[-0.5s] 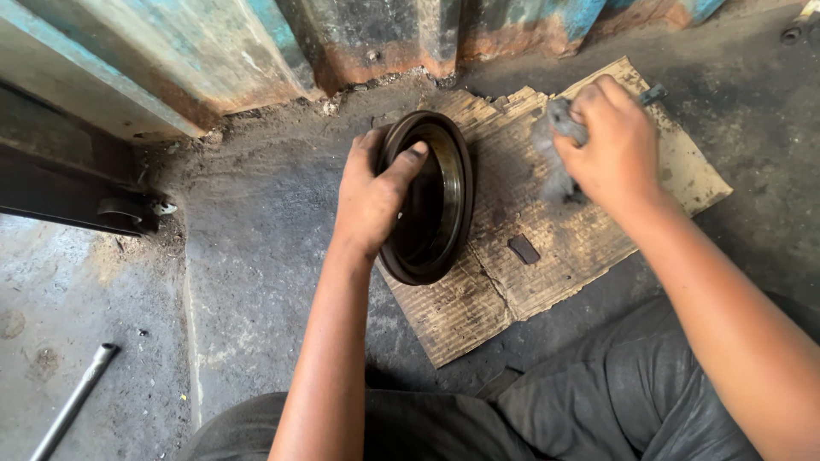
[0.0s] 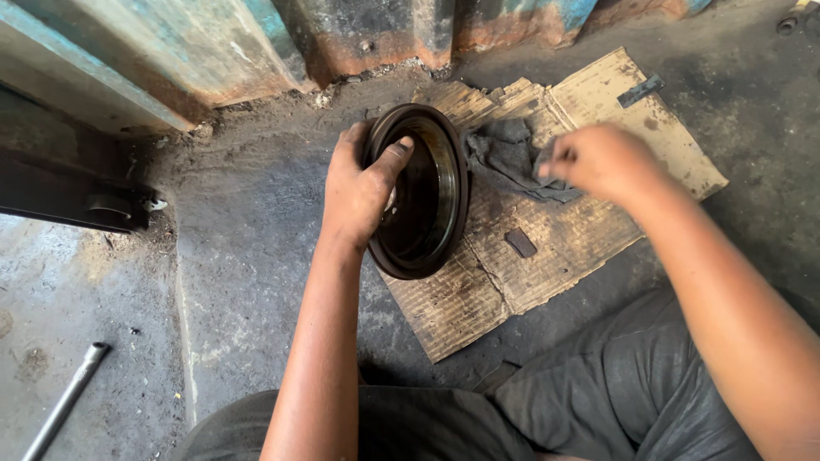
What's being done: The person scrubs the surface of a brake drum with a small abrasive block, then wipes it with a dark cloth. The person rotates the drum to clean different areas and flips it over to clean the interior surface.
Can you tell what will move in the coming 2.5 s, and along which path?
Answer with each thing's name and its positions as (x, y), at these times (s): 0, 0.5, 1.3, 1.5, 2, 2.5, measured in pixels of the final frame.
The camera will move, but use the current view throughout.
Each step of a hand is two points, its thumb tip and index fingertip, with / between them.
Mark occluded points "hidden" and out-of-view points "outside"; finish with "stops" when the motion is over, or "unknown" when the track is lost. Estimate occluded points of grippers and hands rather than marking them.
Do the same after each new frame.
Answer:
dark gray cloth: (519, 160) (521, 161) (556, 150) (524, 157) (510, 196) (510, 198)
left hand: (404, 142)/(386, 125) (403, 142)/(379, 125) (410, 145)/(382, 125) (412, 142)/(385, 123) (406, 137)/(368, 118) (409, 125)/(365, 111)
right hand: (547, 167)/(560, 160) (555, 158)/(561, 151) (498, 156)/(475, 153) (475, 197)/(438, 174) (480, 251)/(438, 220) (466, 266)/(431, 230)

